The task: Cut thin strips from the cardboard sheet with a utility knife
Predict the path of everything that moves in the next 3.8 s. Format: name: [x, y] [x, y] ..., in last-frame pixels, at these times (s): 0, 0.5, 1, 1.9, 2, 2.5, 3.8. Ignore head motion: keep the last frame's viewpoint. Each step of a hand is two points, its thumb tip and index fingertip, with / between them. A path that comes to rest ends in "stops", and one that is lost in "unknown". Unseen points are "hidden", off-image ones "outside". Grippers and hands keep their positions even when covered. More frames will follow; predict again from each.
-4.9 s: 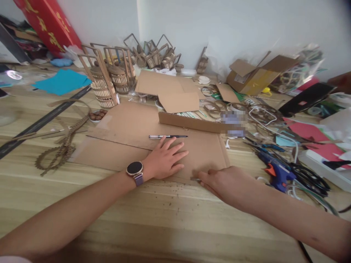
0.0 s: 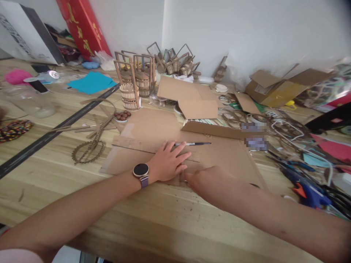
yellow and black utility knife: [210, 183] [220, 184] [226, 185] [203, 186] [193, 184] [191, 182] [230, 191]

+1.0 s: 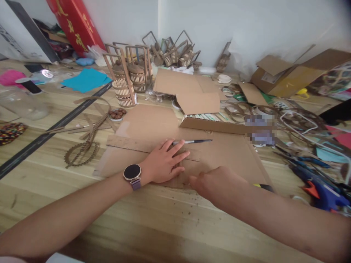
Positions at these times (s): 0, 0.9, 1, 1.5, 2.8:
yellow and black utility knife: [228, 186] [203, 187] [193, 184] [190, 183] [233, 191]
right hand: [214, 188]/[199, 187] [206, 188]/[208, 189] [198, 186]/[195, 184] [200, 184]/[193, 181] [239, 190]/[230, 188]

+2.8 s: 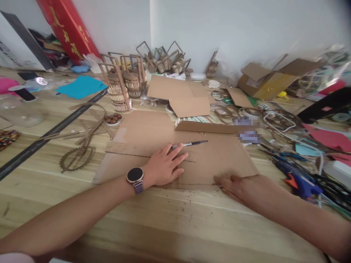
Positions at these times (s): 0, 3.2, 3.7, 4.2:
yellow and black utility knife: [224, 187] hidden hidden [203, 183]
left hand: [183, 170]/[186, 155] [167, 169]/[171, 154] stops

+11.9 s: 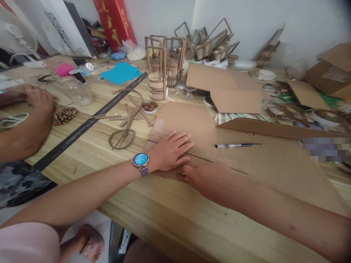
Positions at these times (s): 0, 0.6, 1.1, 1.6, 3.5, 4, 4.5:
yellow and black utility knife: [184, 175] [183, 176] [182, 175] [180, 175] hidden hidden [212, 184]
large brown cardboard sheet: [222, 153] [222, 153] [222, 153] [222, 153] [222, 153] [231, 157] [240, 160]
right hand: [190, 178]/[190, 178] [193, 180]/[190, 177] [201, 184]/[189, 179] [201, 182]/[190, 181] unknown

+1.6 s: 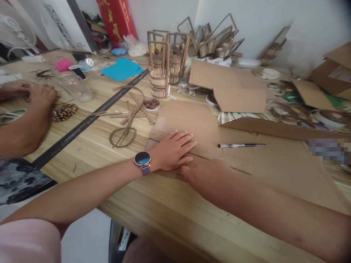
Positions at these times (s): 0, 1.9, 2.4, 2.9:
yellow and black utility knife: [182, 175] hidden hidden [214, 184]
large brown cardboard sheet: [225, 153] [225, 153] [235, 157] [243, 160]

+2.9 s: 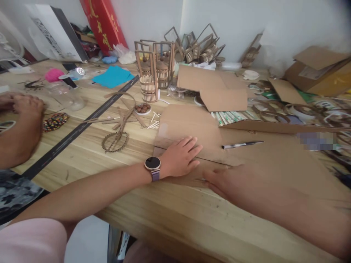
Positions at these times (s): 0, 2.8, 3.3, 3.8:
yellow and black utility knife: [205, 180] [185, 180] [198, 183] hidden
right hand: [219, 179]/[217, 184] [205, 182]/[198, 185] [220, 187]/[208, 188] unknown

